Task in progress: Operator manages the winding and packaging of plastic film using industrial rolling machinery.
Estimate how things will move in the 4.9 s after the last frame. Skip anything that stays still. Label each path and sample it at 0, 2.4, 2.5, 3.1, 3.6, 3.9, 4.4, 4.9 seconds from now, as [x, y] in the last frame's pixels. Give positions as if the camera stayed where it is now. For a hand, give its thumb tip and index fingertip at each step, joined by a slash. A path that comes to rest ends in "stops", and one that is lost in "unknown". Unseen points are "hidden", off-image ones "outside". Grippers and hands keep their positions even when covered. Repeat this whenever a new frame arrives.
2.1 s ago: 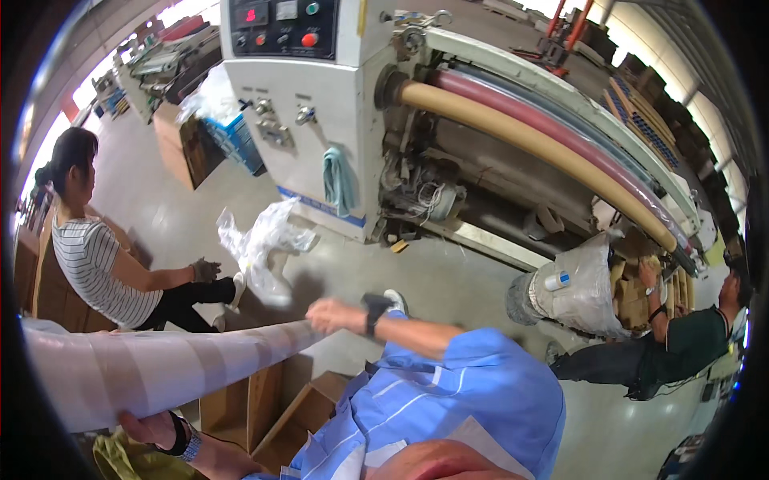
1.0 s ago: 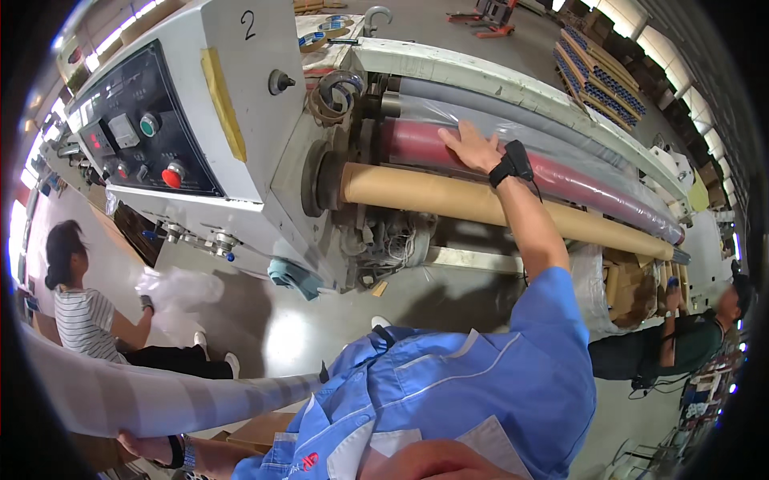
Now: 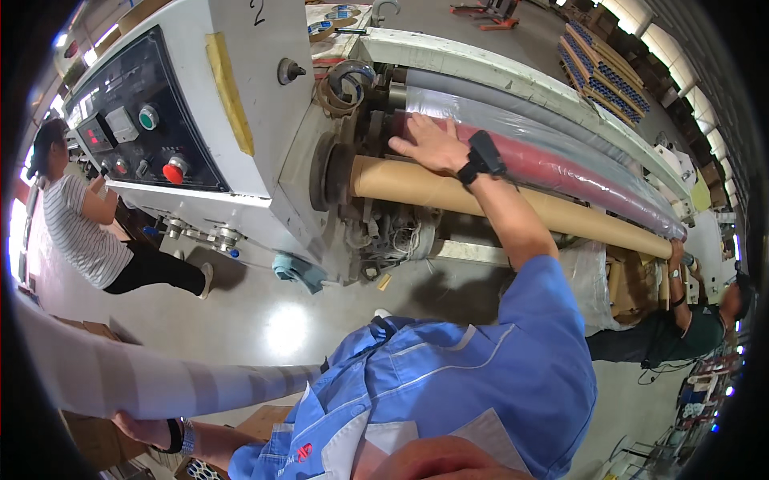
long roll of translucent plastic film: [150, 384] [154, 331] [156, 330] [204, 315] [171, 300] [152, 315] [155, 304] [152, 295]
left hand: [111, 411]/[99, 381] [119, 327]/[127, 307] [111, 324]/[120, 305] [111, 286]/[112, 276] [106, 279]/[105, 265] [108, 313]/[102, 291] [115, 307]/[103, 279] [118, 300]/[108, 271]
right hand: [395, 145]/[417, 119] [421, 138]/[459, 126] [414, 137]/[454, 116] [428, 136]/[466, 120] [428, 133]/[470, 115] [440, 140]/[476, 121] stops

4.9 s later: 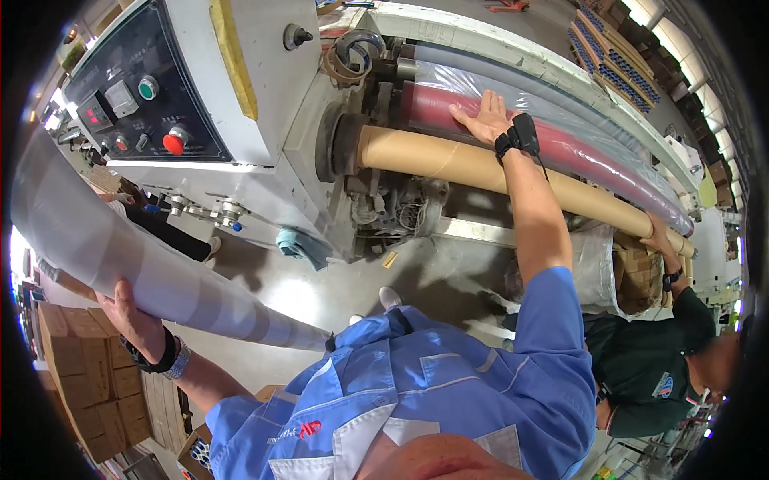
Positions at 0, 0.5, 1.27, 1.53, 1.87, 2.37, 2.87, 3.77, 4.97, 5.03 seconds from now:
long roll of translucent plastic film: [150, 276] [180, 244] [149, 217] [137, 194] [128, 191] [152, 198] stops
long brown cardboard tube: [547, 186] [547, 186] [527, 180] [532, 184] [533, 182] [555, 194] [632, 226] [700, 316] stops
narrow cardboard tape ring with blue label: [345, 62] [345, 62] [345, 62] [345, 62] [345, 62] [345, 62] [345, 62] [379, 108] [390, 105] [385, 93]
left hand: [115, 283]/[106, 254] [172, 276]/[118, 216] [140, 182]/[89, 172] [143, 196]/[91, 194] [134, 203]/[80, 208] unknown
right hand: [448, 113]/[489, 93] [461, 109]/[493, 98] [432, 175]/[429, 136] [438, 176]/[435, 135] [436, 180]/[434, 134] [449, 183]/[445, 145] [558, 206]/[566, 174] [427, 263]/[422, 250] [434, 307]/[434, 301] [435, 306]/[435, 299]

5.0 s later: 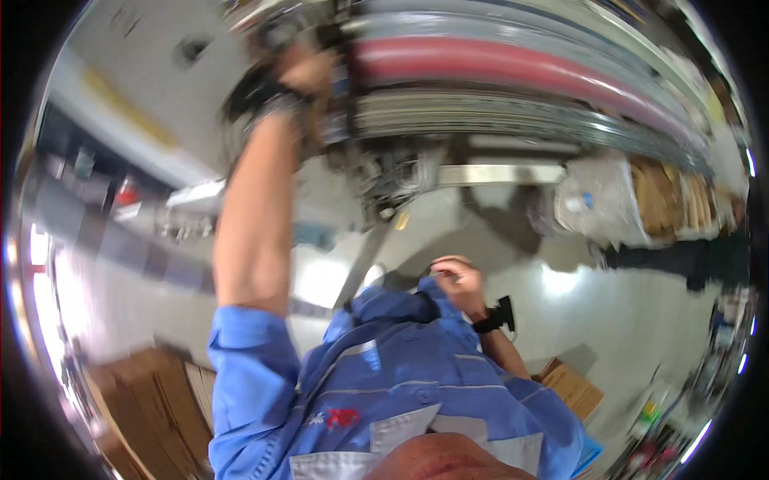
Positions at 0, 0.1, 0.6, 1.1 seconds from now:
narrow cardboard tape ring with blue label: [334, 77] [319, 68] [653, 218] [709, 193]
left hand: [321, 62]/[308, 65] [326, 51]/[324, 46] [653, 203]/[651, 214] [690, 163]/[690, 158]
right hand: [439, 274]/[437, 267] [440, 272]/[438, 265] [649, 230]/[653, 207] [703, 193]/[705, 191]

